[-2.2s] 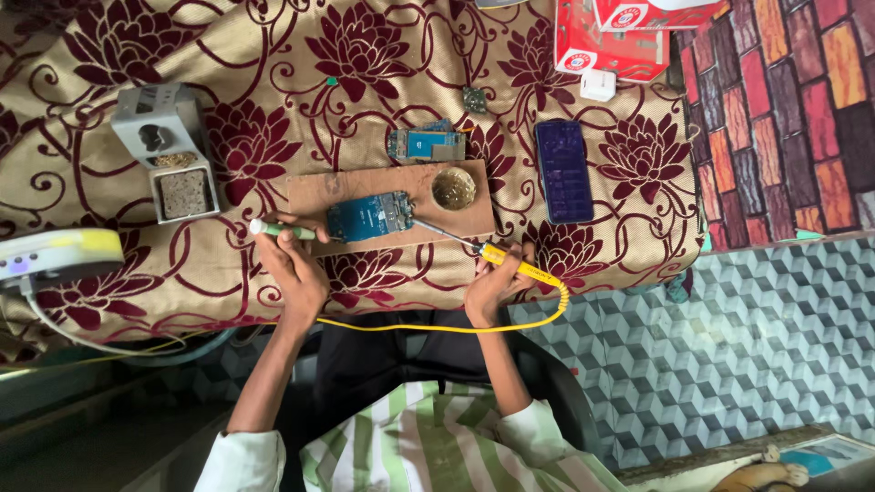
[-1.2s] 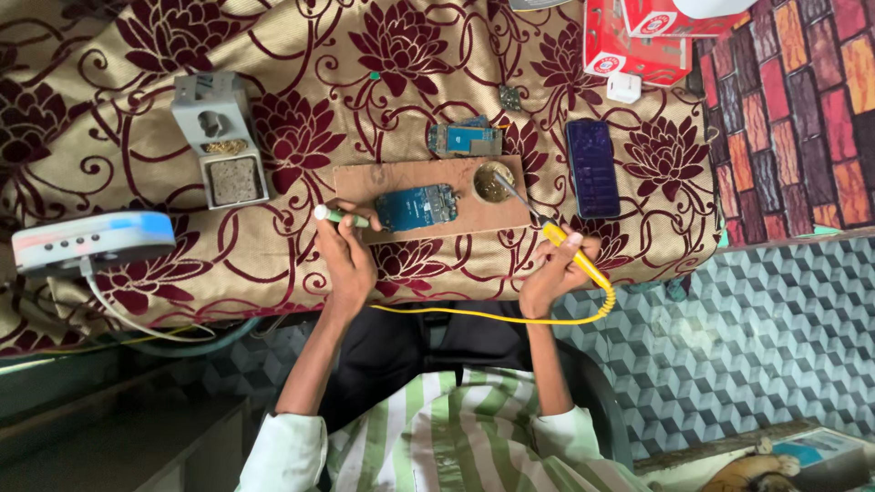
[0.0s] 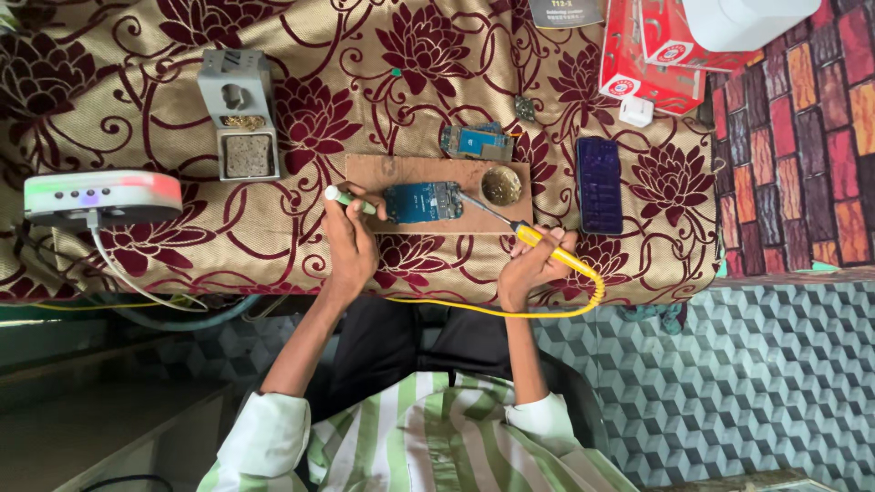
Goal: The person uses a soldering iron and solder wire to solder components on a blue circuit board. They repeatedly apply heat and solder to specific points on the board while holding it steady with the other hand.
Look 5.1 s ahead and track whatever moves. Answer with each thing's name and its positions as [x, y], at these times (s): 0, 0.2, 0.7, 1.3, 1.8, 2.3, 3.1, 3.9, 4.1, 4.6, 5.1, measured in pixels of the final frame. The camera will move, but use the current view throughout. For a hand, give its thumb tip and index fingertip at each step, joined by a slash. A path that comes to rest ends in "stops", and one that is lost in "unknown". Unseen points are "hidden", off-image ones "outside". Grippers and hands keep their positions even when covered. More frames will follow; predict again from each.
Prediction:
yellow soldering iron: [529, 236] [522, 233] [533, 211] [524, 196] [529, 234] [539, 218] [496, 277] [516, 246] [525, 236] [532, 196] [517, 211]
right hand: [556, 229]/[539, 238] [550, 224]/[533, 235] [557, 195]/[547, 220] [533, 185]/[540, 181] [548, 222]/[547, 238] [554, 211]/[553, 241] [492, 284]/[509, 280] [534, 244]/[528, 256] [544, 229]/[537, 248] [555, 178]/[554, 193] [538, 203]/[535, 225]

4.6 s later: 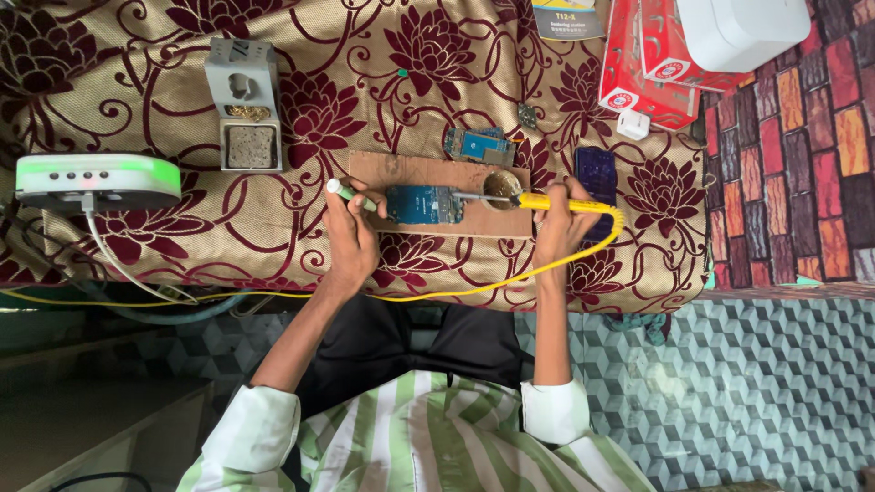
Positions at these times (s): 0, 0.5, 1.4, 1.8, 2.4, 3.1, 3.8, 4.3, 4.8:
yellow soldering iron: [532, 201] [516, 215] [537, 271] [522, 276] [537, 271] [518, 228] [518, 210] [520, 199] [520, 196]
green screwdriver with white cap: [353, 195] [353, 202] [360, 205] [363, 190] [336, 188] [343, 198] stops
blue circuit board: [424, 205] [419, 199] [416, 196] [416, 185] [406, 195] [415, 191] stops
left hand: [355, 193]/[361, 185] [356, 198]/[361, 191] [361, 208]/[366, 195] [363, 193]/[366, 186] [333, 186]/[341, 174] [346, 196]/[353, 189] stops
right hand: [554, 184]/[553, 199] [538, 208]/[533, 230] [550, 295]/[555, 264] [518, 286]/[534, 270] [556, 283]/[545, 264] [543, 226]/[526, 225] [537, 194]/[527, 214] [540, 185]/[537, 198] [540, 178]/[537, 200]

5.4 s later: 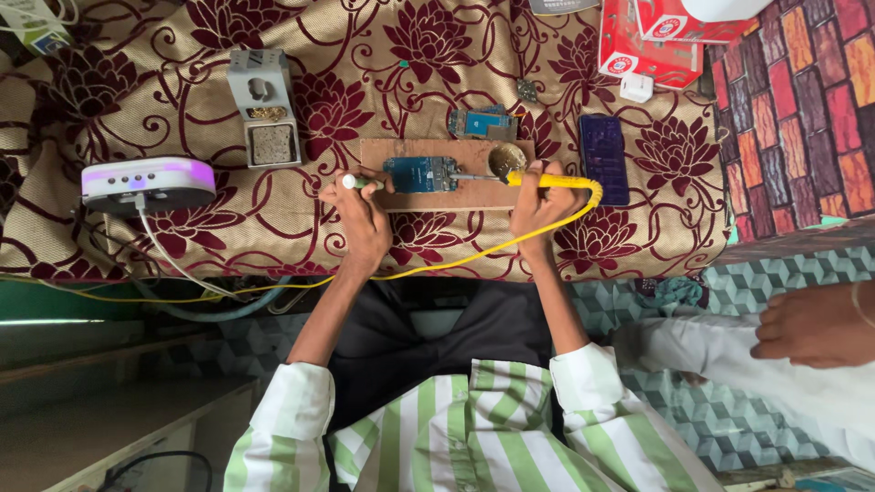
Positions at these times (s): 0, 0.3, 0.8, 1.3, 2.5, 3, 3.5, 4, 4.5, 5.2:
yellow soldering iron: [520, 179] [534, 187] [538, 215] [520, 215] [530, 223] [531, 226] [527, 222] [517, 213] [502, 185] [515, 176]
right hand: [534, 165]/[534, 188] [555, 184]/[543, 187] [556, 211]/[546, 218] [538, 205]/[530, 218] [549, 217]/[535, 232] [549, 218]/[540, 237] [546, 214]/[536, 230] [535, 207]/[527, 216] [519, 173]/[520, 193] [534, 168]/[537, 194]

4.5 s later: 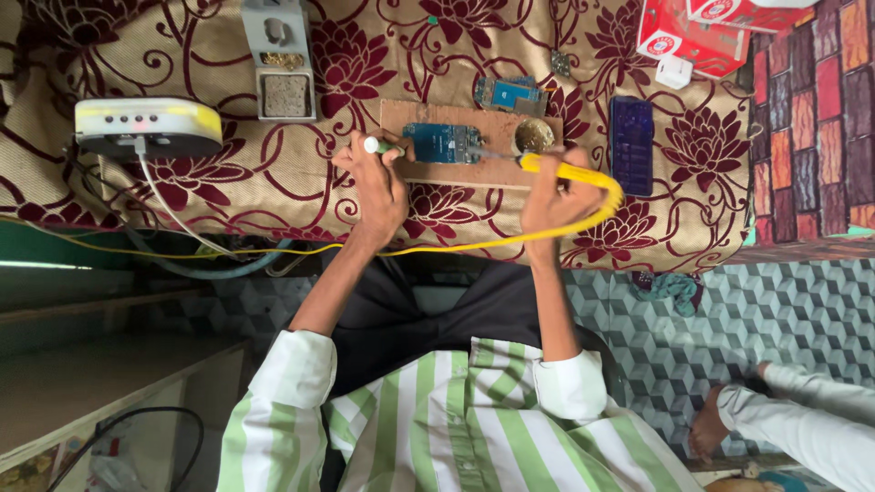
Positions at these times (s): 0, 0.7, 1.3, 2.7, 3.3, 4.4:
yellow soldering iron: [535, 163] [546, 155] [553, 119] [533, 168] [541, 226] [532, 205]
left hand: [392, 151]/[393, 148] [389, 149]/[392, 147] [384, 154]/[391, 143] [376, 151]/[380, 153] stops
right hand: [555, 151]/[553, 174] [567, 147]/[567, 176] [574, 97]/[575, 124] [549, 161]/[539, 187] [557, 222]/[548, 237] [546, 199]/[540, 208]

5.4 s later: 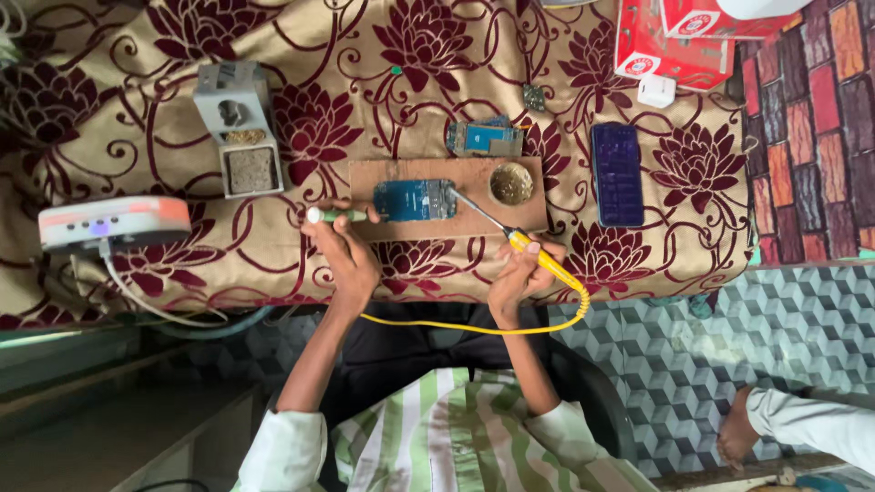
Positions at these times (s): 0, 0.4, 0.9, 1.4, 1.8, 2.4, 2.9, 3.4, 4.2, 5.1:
yellow soldering iron: [521, 242] [528, 253] [540, 223] [525, 189] [539, 177] [586, 212] [583, 221] [537, 242] [559, 259] [535, 202]
green screwdriver with white cap: [338, 215] [339, 219] [342, 216] [340, 210] [347, 206] [337, 213] [325, 218] [331, 224] [378, 167] [373, 178]
blue circuit board: [414, 200] [417, 198] [417, 198] [418, 199] [420, 201] [415, 201] [419, 206] [424, 200] [433, 198] [425, 193]
left hand: [339, 214]/[349, 206] [342, 215]/[349, 211] [346, 214]/[351, 212] [344, 207]/[351, 206] [352, 209]/[356, 205] [340, 215]/[347, 212] [328, 215]/[337, 215] [339, 225]/[347, 219] [381, 173]/[390, 171] [372, 187]/[373, 176]
right hand: [535, 246]/[534, 245] [543, 249]/[544, 258] [559, 212]/[559, 226] [537, 174]/[543, 195] [555, 159]/[541, 170] [607, 220]/[593, 209] [593, 225]/[583, 217] [560, 244]/[540, 234] [585, 262]/[560, 249] [563, 194]/[541, 200]

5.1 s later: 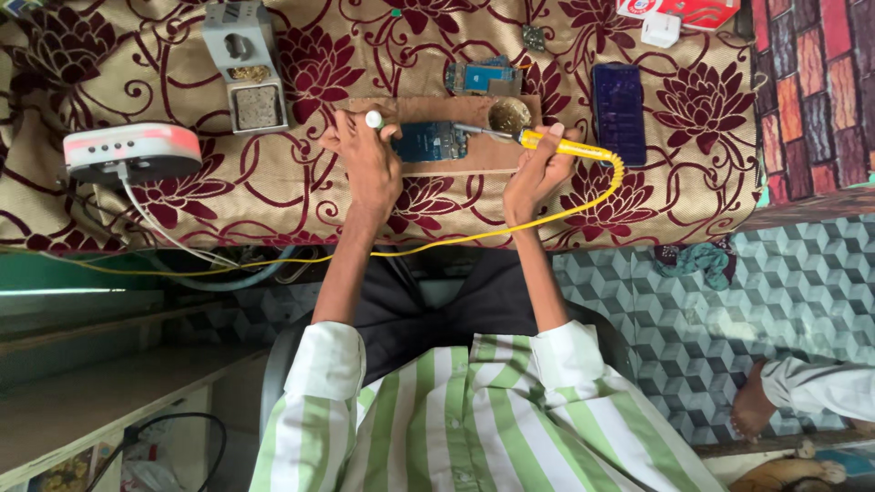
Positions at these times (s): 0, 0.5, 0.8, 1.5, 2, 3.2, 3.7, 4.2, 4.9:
yellow soldering iron: [533, 141] [534, 132] [529, 88] [516, 101] [535, 167] [540, 147] [536, 143] [539, 163] [535, 164]
green screwdriver with white cap: [380, 126] [381, 119] [378, 117] [380, 122] [381, 120] [377, 125] [379, 138] [349, 120] [351, 142]
left hand: [379, 136]/[380, 122] [382, 139]/[374, 114] [379, 139]/[373, 118] [386, 136]/[379, 118] [383, 136]/[381, 121] [378, 139]/[374, 121] [369, 145]/[372, 135] [361, 130]/[334, 104] [358, 146]/[364, 144]
right hand: [560, 128]/[539, 140] [558, 118]/[543, 132] [542, 74]/[535, 79] [520, 70]/[529, 107] [552, 157]/[542, 168] [569, 130]/[541, 143] [548, 142]/[537, 139] [549, 149]/[548, 159] [548, 151]/[553, 177]

